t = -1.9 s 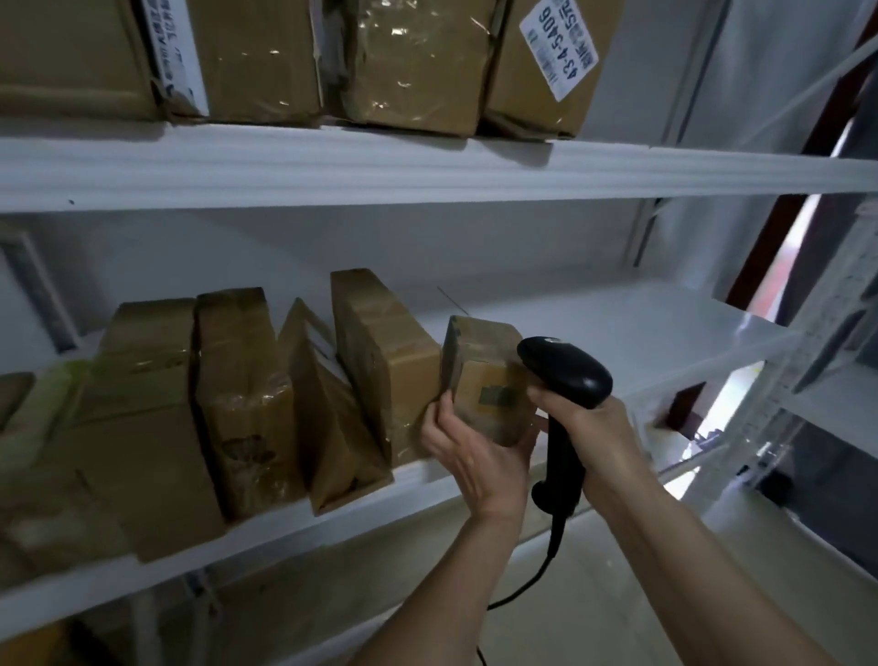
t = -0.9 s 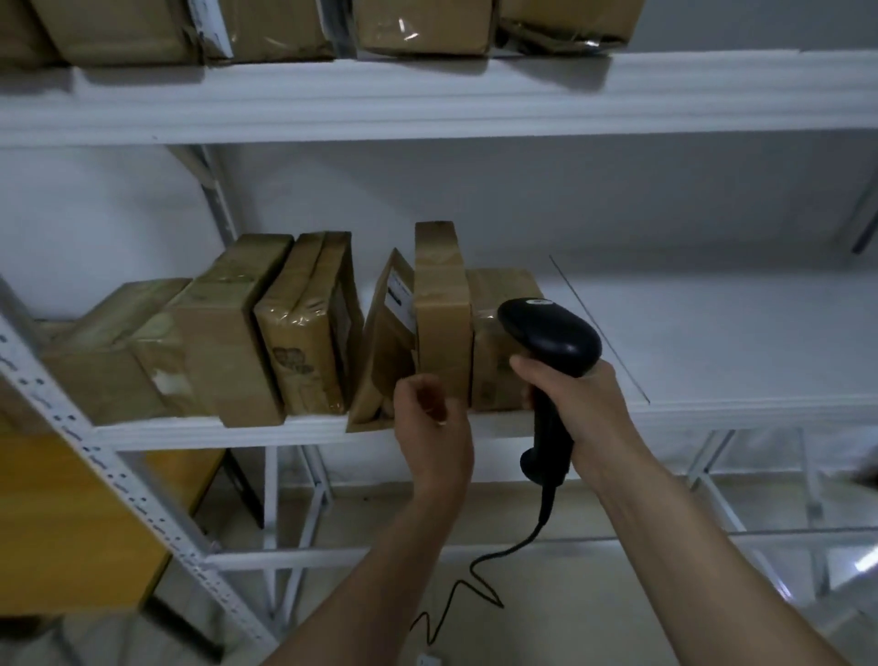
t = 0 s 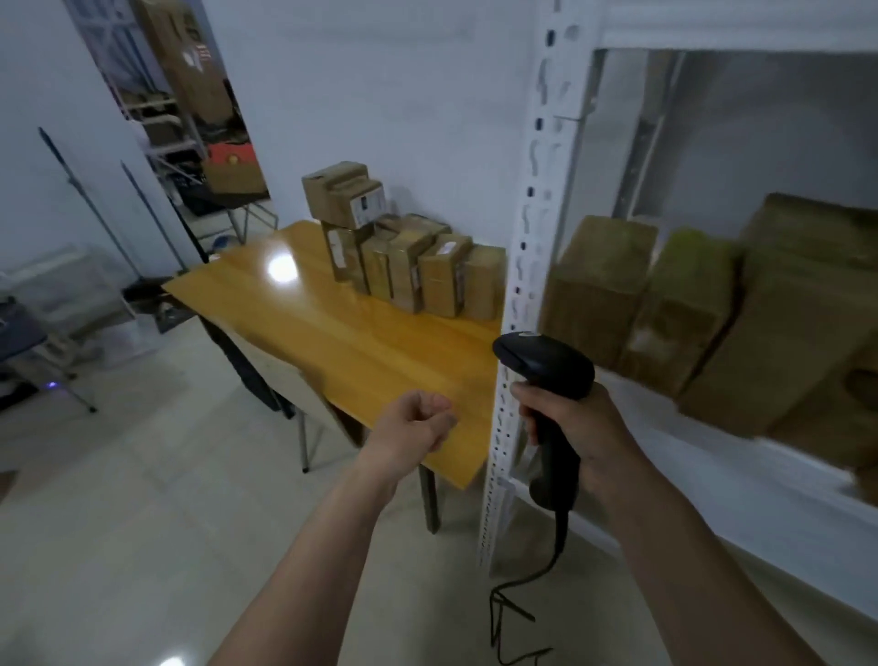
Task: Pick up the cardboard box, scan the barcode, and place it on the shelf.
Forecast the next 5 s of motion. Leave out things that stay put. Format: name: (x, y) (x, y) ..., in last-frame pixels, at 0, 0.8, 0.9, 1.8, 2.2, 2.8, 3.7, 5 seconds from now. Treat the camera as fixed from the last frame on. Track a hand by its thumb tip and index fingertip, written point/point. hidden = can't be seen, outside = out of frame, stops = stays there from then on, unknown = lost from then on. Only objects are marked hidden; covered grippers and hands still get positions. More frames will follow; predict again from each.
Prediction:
black barcode scanner: (551, 401) (362, 296) (356, 279) (360, 221) (363, 213) (370, 202) (365, 187) (361, 192)
small cardboard box labeled 3-1-3: (357, 202) (357, 202) (357, 202) (354, 199) (366, 205) (400, 219) (399, 209) (403, 204)
left hand: (453, 416)/(447, 415) (314, 310)/(311, 310) (312, 293)/(310, 294) (349, 205)/(319, 194) (361, 205)/(339, 193) (366, 207)/(355, 199) (360, 209)/(375, 203) (367, 205)/(381, 193)
right hand: (507, 391)/(517, 404) (332, 288)/(339, 291) (328, 272)/(335, 275) (340, 214)/(346, 222) (346, 205)/(354, 212) (353, 189)/(375, 196) (353, 183)/(359, 182) (348, 186)/(351, 200)

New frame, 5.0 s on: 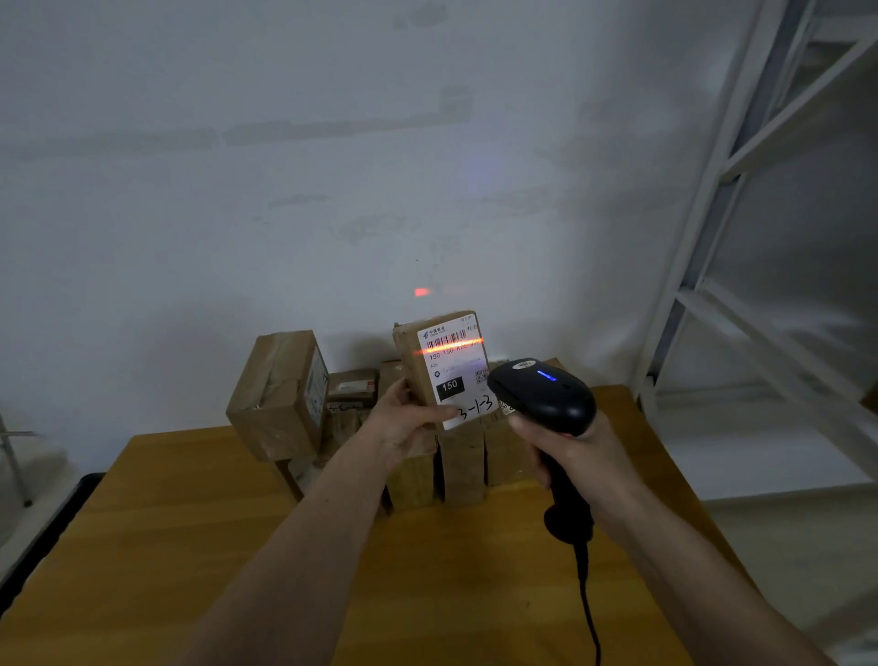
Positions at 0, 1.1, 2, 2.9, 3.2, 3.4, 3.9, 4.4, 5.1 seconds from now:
black barcode scanner: (553, 428) outside hidden outside outside outside outside outside outside
small cardboard box labeled 3-1-3: (446, 371) outside outside outside outside outside outside outside outside
left hand: (458, 416)/(439, 378) outside/(792, 606) outside outside outside outside outside outside outside
right hand: (508, 426)/(523, 449) outside unknown

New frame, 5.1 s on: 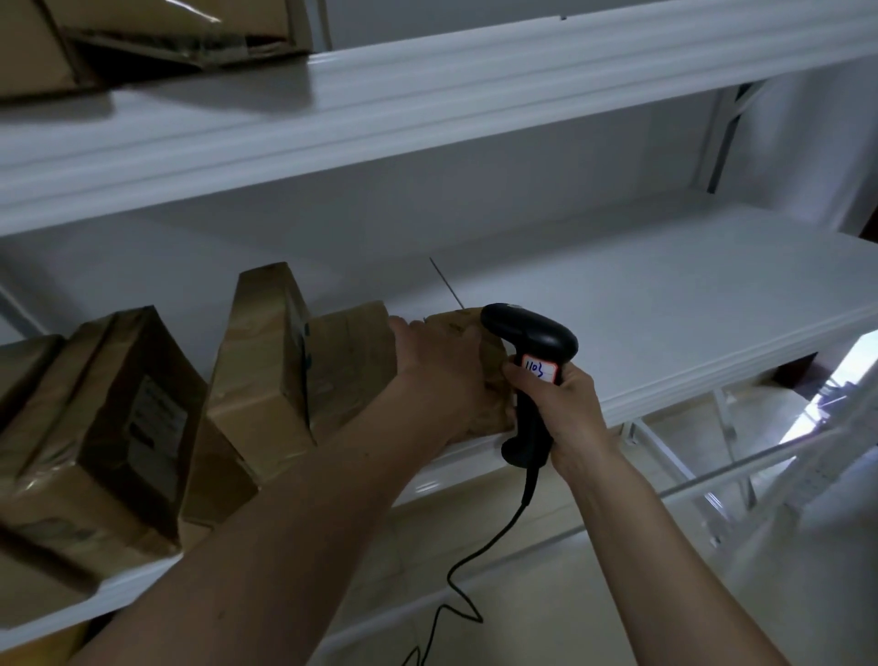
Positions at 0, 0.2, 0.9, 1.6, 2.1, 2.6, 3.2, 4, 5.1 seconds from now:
black barcode scanner: (535, 367) (520, 368) (347, 455) outside outside outside outside outside outside
small cardboard box labeled 3-1-3: (466, 364) (464, 366) (382, 399) hidden hidden hidden hidden hidden hidden
left hand: (502, 385)/(470, 338) (487, 385)/(452, 332) (269, 486)/(280, 487) outside outside outside outside outside outside
right hand: (504, 366)/(515, 362) (492, 365)/(502, 358) (307, 468)/(315, 459) outside outside outside outside outside outside

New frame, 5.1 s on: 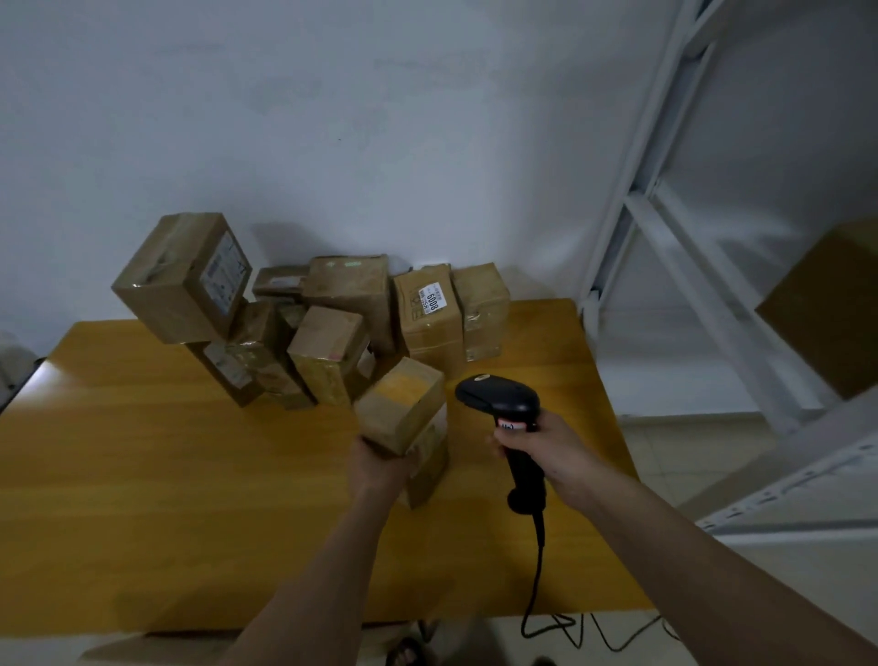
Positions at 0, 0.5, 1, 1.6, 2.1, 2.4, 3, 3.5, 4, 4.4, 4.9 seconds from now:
black barcode scanner: (510, 428) (514, 418) (533, 417) (539, 430) (535, 419) (537, 415) (542, 415) (540, 428) (682, 531) outside outside
long cardboard box with yellow tape: (409, 427) (416, 428) (438, 453) (436, 441) (444, 380) (436, 364) (440, 354) (453, 377) (564, 488) outside outside
left hand: (421, 449)/(378, 434) (430, 417)/(392, 381) (440, 471)/(409, 421) (430, 507)/(391, 473) (421, 392)/(393, 374) (400, 372)/(386, 351) (392, 368)/(384, 342) (418, 370)/(403, 344) (536, 468)/(536, 418) (837, 645)/(797, 539) outside
right hand: (492, 433)/(491, 427) (489, 432)/(492, 427) (512, 433)/(515, 429) (515, 439)/(520, 430) (511, 421)/(511, 417) (514, 411)/(513, 411) (520, 423)/(521, 411) (516, 434)/(519, 422) (650, 529)/(647, 504) outside outside

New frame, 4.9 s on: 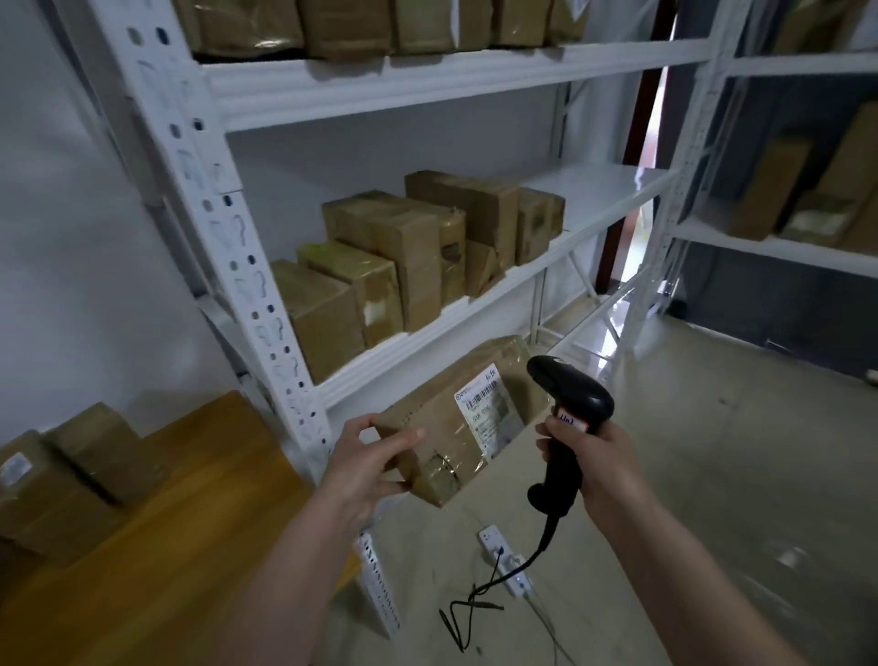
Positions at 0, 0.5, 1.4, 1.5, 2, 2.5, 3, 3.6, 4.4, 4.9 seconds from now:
black barcode scanner: (568, 422) (622, 322) (648, 192) (650, 183) (610, 178) (587, 188) (605, 185) (498, 297) (267, 508) (109, 525)
long cardboard box with yellow tape: (464, 419) (553, 298) (611, 167) (613, 161) (587, 164) (566, 177) (581, 158) hidden hidden hidden
left hand: (429, 438)/(397, 418) (538, 321)/(512, 326) (630, 189)/(585, 180) (635, 186)/(594, 177) (595, 186)/(579, 169) (572, 192)/(558, 189) (571, 197)/(573, 184) (459, 336)/(476, 309) (224, 616)/(212, 612) (40, 606)/(33, 603)
right hand: (544, 425)/(550, 414) (601, 326)/(606, 317) (636, 192)/(639, 185) (638, 183)/(639, 176) (603, 180)/(596, 177) (581, 190)/(574, 189) (607, 192)/(596, 193) (494, 312)/(488, 304) (258, 533)/(246, 530) (91, 553)/(88, 544)

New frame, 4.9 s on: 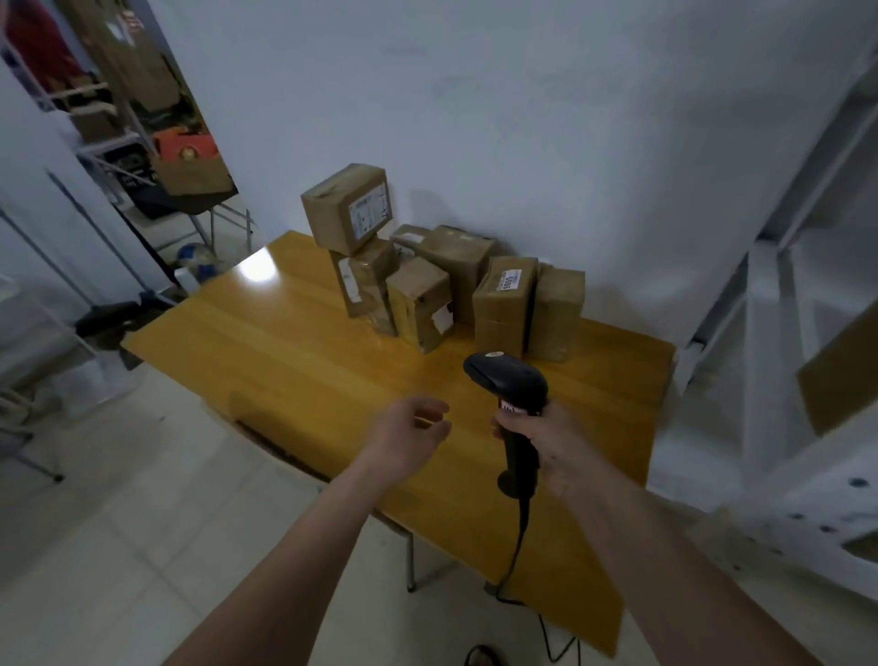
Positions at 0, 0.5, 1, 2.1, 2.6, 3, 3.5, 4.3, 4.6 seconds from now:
black barcode scanner: (513, 409) (494, 348) (464, 317) (471, 340) (463, 357) (457, 359) (453, 357) (449, 331) (436, 337)
cardboard box with red marks and white label: (420, 302) (420, 302) (424, 297) (440, 365) (423, 390) (425, 398) (425, 394) (435, 352) (440, 330)
left hand: (447, 416)/(447, 405) (454, 347)/(451, 336) (417, 299)/(403, 271) (398, 371)/(404, 304) (371, 408)/(369, 347) (369, 396)/(368, 368) (385, 369)/(382, 365) (392, 342)/(403, 330) (388, 319)/(403, 305)
right hand: (490, 417)/(494, 405) (473, 349)/(479, 343) (444, 316)/(450, 315) (457, 338)/(463, 335) (444, 356)/(450, 353) (442, 356)/(447, 350) (438, 354)/(444, 352) (435, 332)/(439, 322) (424, 343)/(423, 328)

